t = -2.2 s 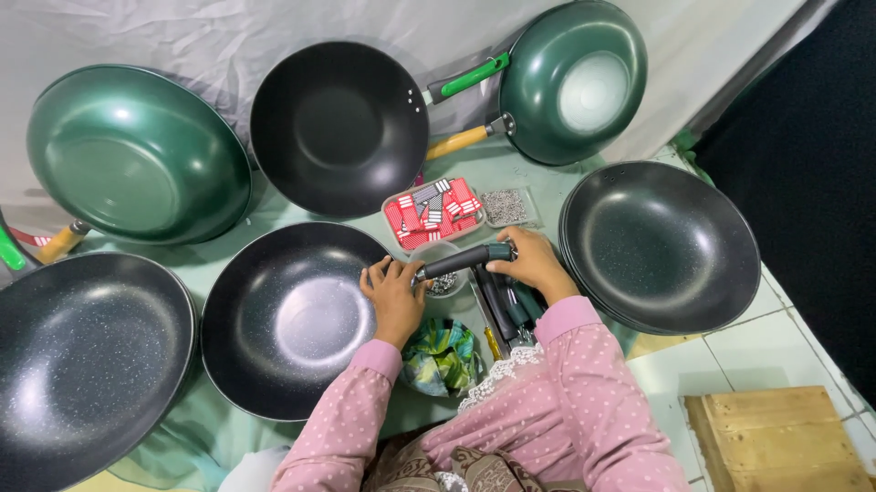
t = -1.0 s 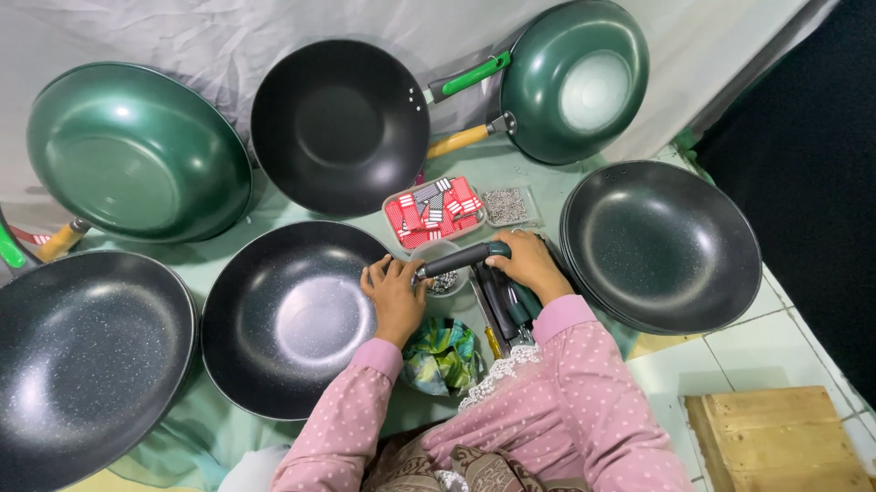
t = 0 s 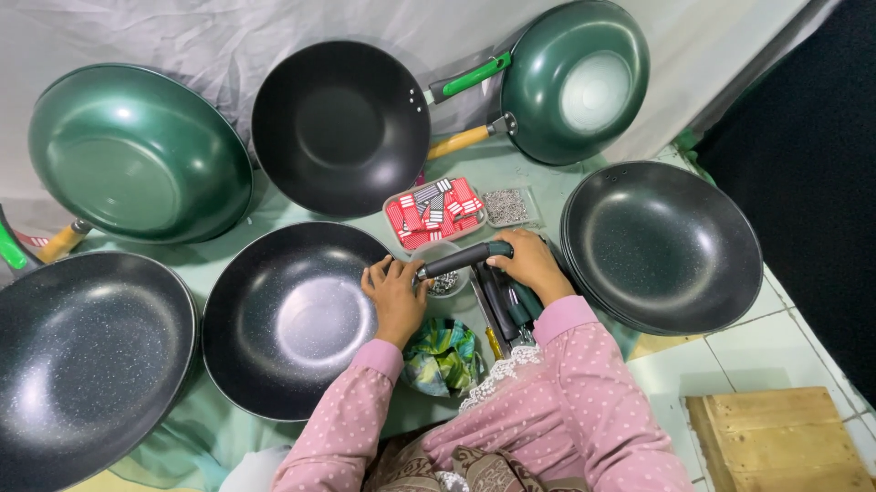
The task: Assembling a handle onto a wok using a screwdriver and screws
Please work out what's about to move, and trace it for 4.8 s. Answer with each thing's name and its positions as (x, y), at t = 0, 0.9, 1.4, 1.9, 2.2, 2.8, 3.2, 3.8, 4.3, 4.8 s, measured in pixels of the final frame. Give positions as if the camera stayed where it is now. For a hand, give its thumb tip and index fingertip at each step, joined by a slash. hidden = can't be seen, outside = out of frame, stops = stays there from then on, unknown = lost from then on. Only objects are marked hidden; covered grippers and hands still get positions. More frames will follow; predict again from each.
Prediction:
right hand: (491, 263)/(495, 243) (493, 263)/(496, 242) (490, 269)/(496, 245) (493, 263)/(494, 244) (493, 261)/(494, 240) (493, 258)/(491, 236) (508, 246)/(499, 229) (506, 255)/(499, 239) (492, 270)/(492, 244) (491, 272)/(492, 250)

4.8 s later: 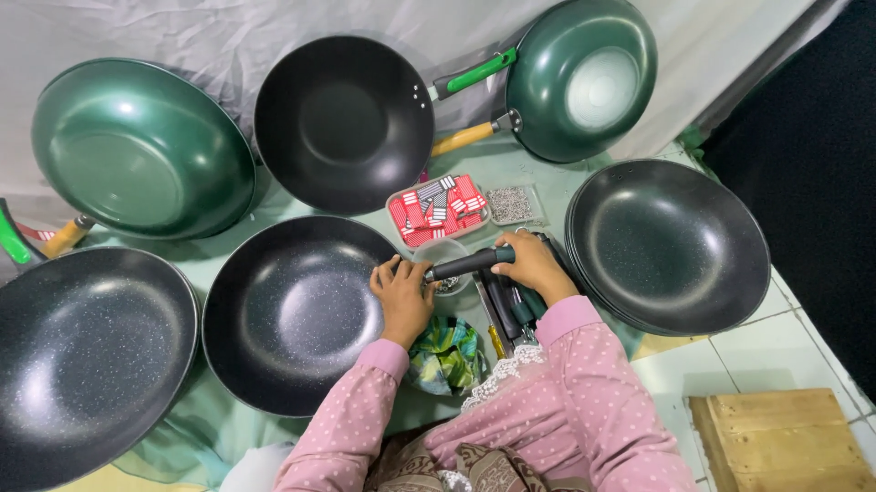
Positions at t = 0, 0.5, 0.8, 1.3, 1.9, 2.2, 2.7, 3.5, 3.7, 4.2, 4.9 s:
left hand: (438, 285)/(429, 270) (437, 283)/(430, 269) (434, 283)/(428, 268) (435, 283)/(428, 268) (433, 282)/(426, 267) (433, 282)/(426, 267) (435, 282)/(426, 267) (430, 286)/(426, 267) (426, 290)/(425, 269) (426, 315)/(424, 280) (421, 310)/(411, 276)
right hand: (496, 271)/(497, 249) (497, 268)/(494, 247) (493, 271)/(491, 243) (493, 264)/(491, 245) (494, 264)/(492, 243) (497, 266)/(495, 240) (496, 266)/(495, 238) (500, 267)/(501, 243) (499, 263)/(501, 248) (506, 264)/(507, 246) (528, 248)/(520, 239)

